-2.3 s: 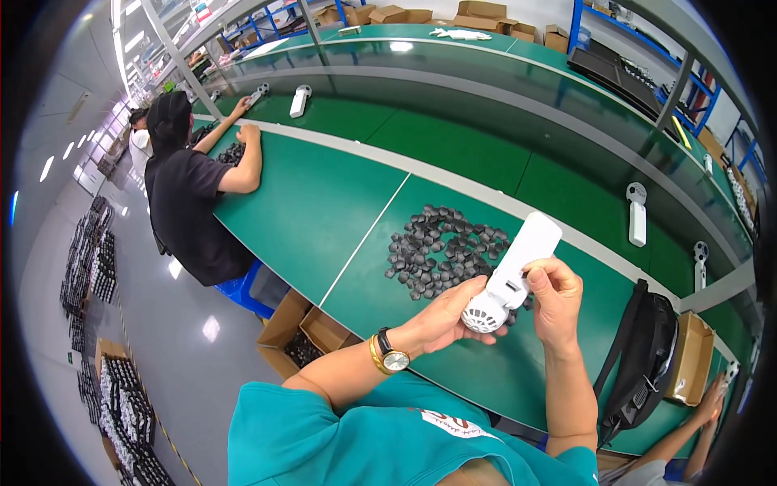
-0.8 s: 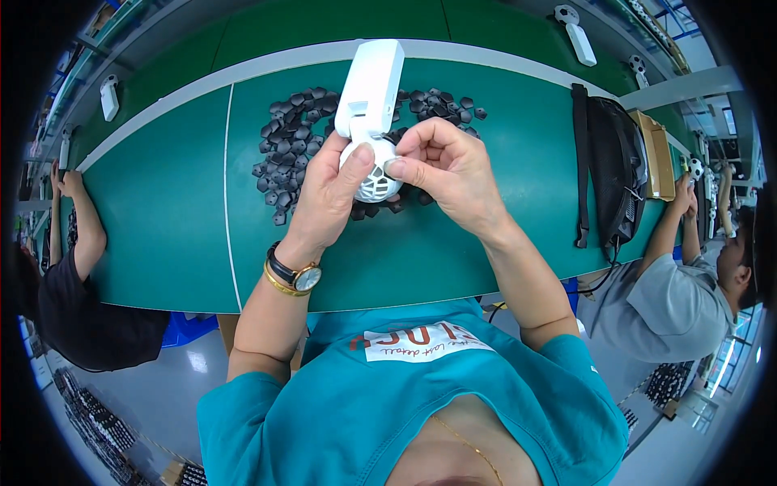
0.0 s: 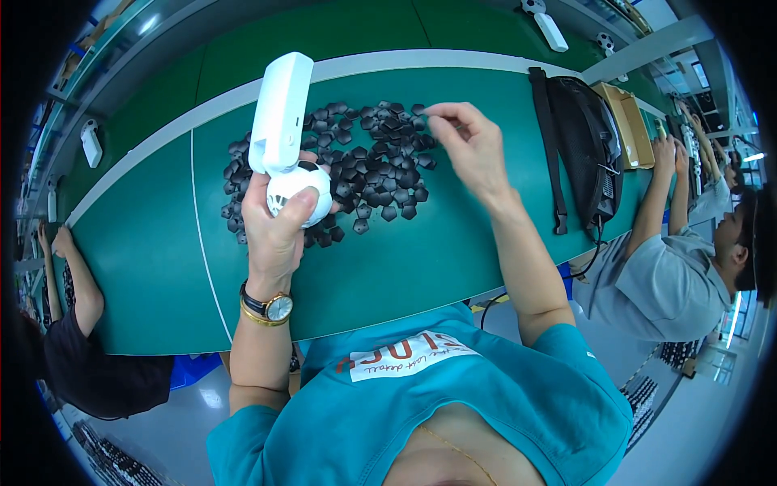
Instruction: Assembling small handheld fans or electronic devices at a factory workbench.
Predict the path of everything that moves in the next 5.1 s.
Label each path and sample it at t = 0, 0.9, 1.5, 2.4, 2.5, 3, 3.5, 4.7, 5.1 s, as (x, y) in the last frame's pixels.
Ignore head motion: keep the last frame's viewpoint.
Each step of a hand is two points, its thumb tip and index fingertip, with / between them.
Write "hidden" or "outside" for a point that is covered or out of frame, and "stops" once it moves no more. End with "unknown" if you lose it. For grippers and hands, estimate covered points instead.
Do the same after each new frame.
white handheld fan with soccer-ball head: (287, 140) (272, 147) (266, 156) (264, 156) (258, 156) (255, 161) (241, 161) hidden (244, 167)
black pentagon piece: hidden (287, 173) (283, 167) (287, 166) (281, 169) (258, 168) (243, 163) hidden (241, 141)
black pentagon piece: hidden (404, 132) (311, 198) (312, 192) (306, 192) (287, 191) (270, 190) hidden (279, 153)
black pentagon piece: hidden hidden hidden hidden hidden hidden (412, 111) (288, 188) (285, 191)
left hand: (312, 190)/(293, 143) (255, 164)/(275, 134) (251, 165)/(236, 124) (323, 202)/(284, 155) (317, 200)/(275, 157) (285, 194)/(256, 155) (218, 182)/(236, 145) unknown
right hand: (428, 122)/(423, 114) (407, 134)/(406, 124) (316, 205)/(314, 188) (323, 195)/(320, 183) (326, 194)/(318, 182) (429, 107)/(427, 99) (417, 109)/(419, 104) (285, 196)/(299, 184) (281, 206)/(299, 185)

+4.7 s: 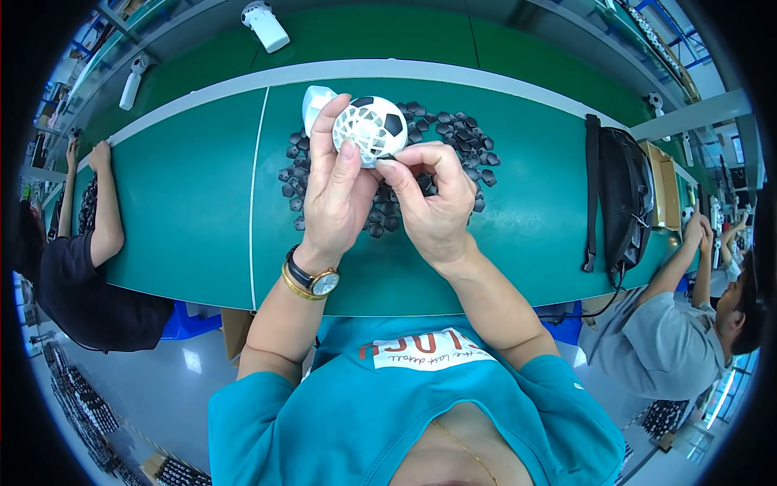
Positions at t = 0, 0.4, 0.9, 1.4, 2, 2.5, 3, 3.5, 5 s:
white handheld fan with soccer-ball head: hidden (355, 125) (368, 129) (374, 131) (415, 195) (409, 224) (395, 200) (392, 199) hidden
black pentagon piece: hidden (360, 102) (370, 107) (376, 107) hidden hidden hidden hidden hidden
black pentagon piece: (386, 158) (383, 159) (375, 171) (376, 170) hidden hidden hidden hidden hidden
right hand: (380, 164)/(398, 157) (374, 172)/(398, 157) (368, 182)/(386, 100) (368, 179)/(392, 99) (471, 203)/(409, 123) (425, 221)/(402, 161) (478, 135)/(484, 127) (500, 129)/(502, 127) (506, 141)/(504, 129)

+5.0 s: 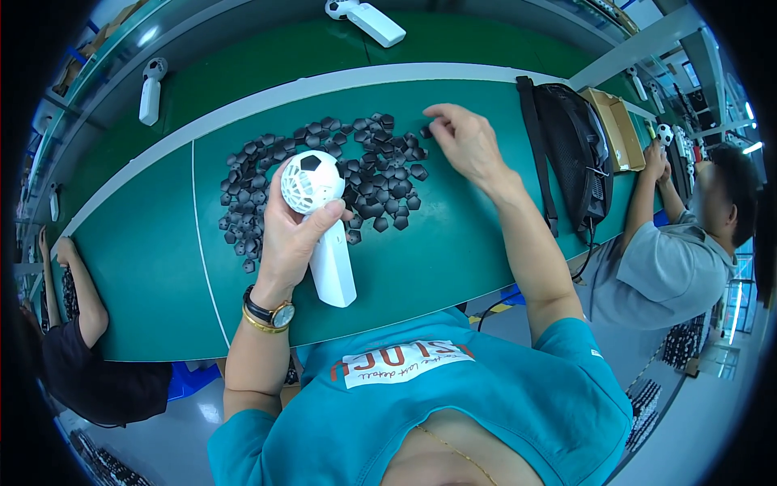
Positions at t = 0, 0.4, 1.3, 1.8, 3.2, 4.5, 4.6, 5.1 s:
black pentagon piece: (426, 131) (425, 125) (329, 191) (329, 193) (330, 184) (409, 249) (417, 246) (368, 213)
right hand: (431, 128)/(427, 116) (431, 128)/(428, 118) (335, 191)/(337, 182) (335, 195)/(340, 184) (332, 180)/(346, 187) (416, 239)/(425, 248) (422, 241)/(430, 252) (372, 208)/(381, 201)

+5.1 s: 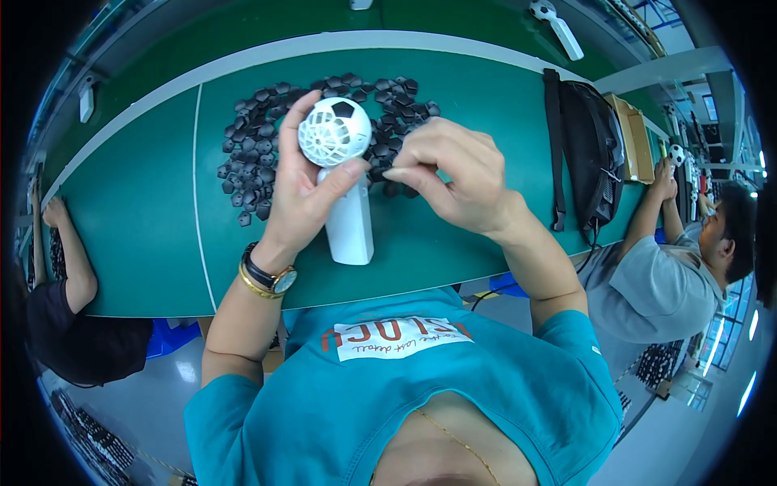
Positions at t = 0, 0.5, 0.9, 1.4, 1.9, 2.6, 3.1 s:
white handheld fan with soccer-ball head: (342, 179) (343, 183) (343, 186) (332, 190) (326, 209) outside outside
black pentagon piece: (388, 174) (360, 152) (360, 155) hidden hidden hidden hidden
right hand: (393, 169)/(406, 162) (372, 148)/(381, 138) (365, 151)/(376, 141) (340, 158)/(352, 146) (392, 120)/(396, 121) (425, 91)/(429, 94) (428, 97)/(429, 99)

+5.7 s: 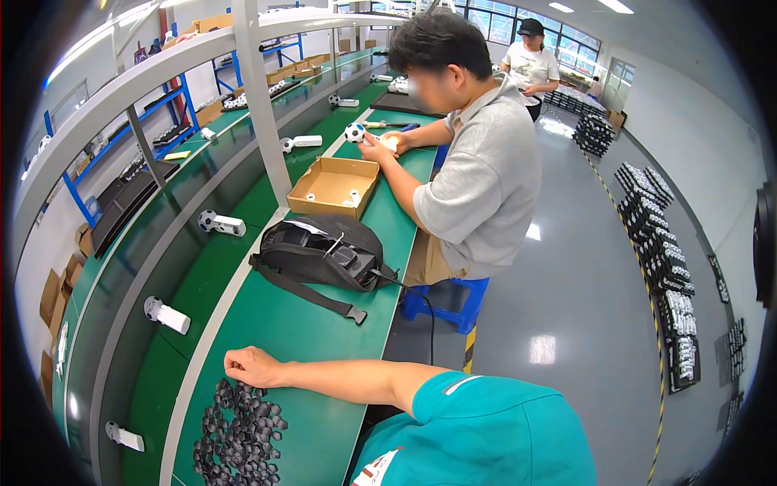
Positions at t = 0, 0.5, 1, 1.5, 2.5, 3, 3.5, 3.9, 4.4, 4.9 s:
right hand: (230, 372)/(233, 368) (231, 373)/(234, 370) (236, 397)/(228, 385) (239, 403)/(231, 392) (231, 393)/(231, 385) (232, 384)/(231, 376) (230, 378)/(225, 372) (224, 371)/(222, 364) stops

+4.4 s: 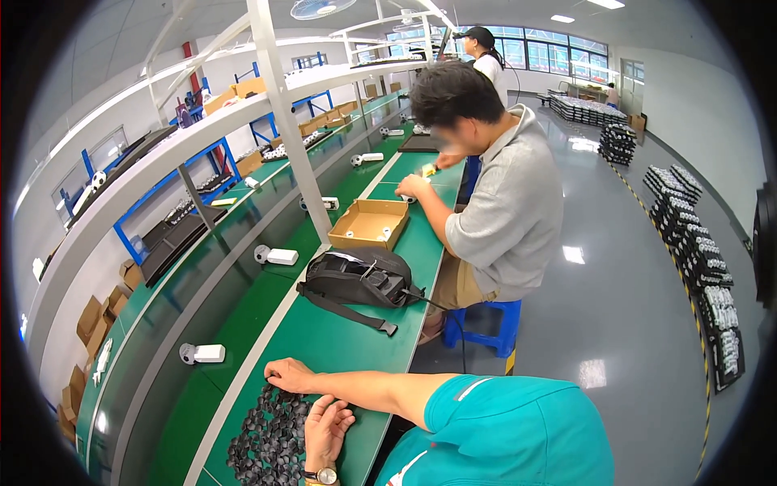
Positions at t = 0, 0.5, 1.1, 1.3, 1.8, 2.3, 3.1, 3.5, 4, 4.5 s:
left hand: (330, 406)/(330, 396) (329, 404)/(330, 396) (335, 407)/(336, 397) (341, 405)/(343, 392) (339, 401)/(340, 389) (302, 427)/(305, 413) (330, 442)/(326, 427) (329, 440)/(324, 425) (332, 442)/(329, 426) (339, 442)/(334, 424)
right hand: (270, 378)/(268, 373) (269, 378)/(269, 374) (268, 379)/(269, 376) (274, 370)/(273, 368) (283, 373)/(281, 371) (286, 381)/(283, 374) (275, 387)/(277, 388) (269, 387)/(269, 383) stops

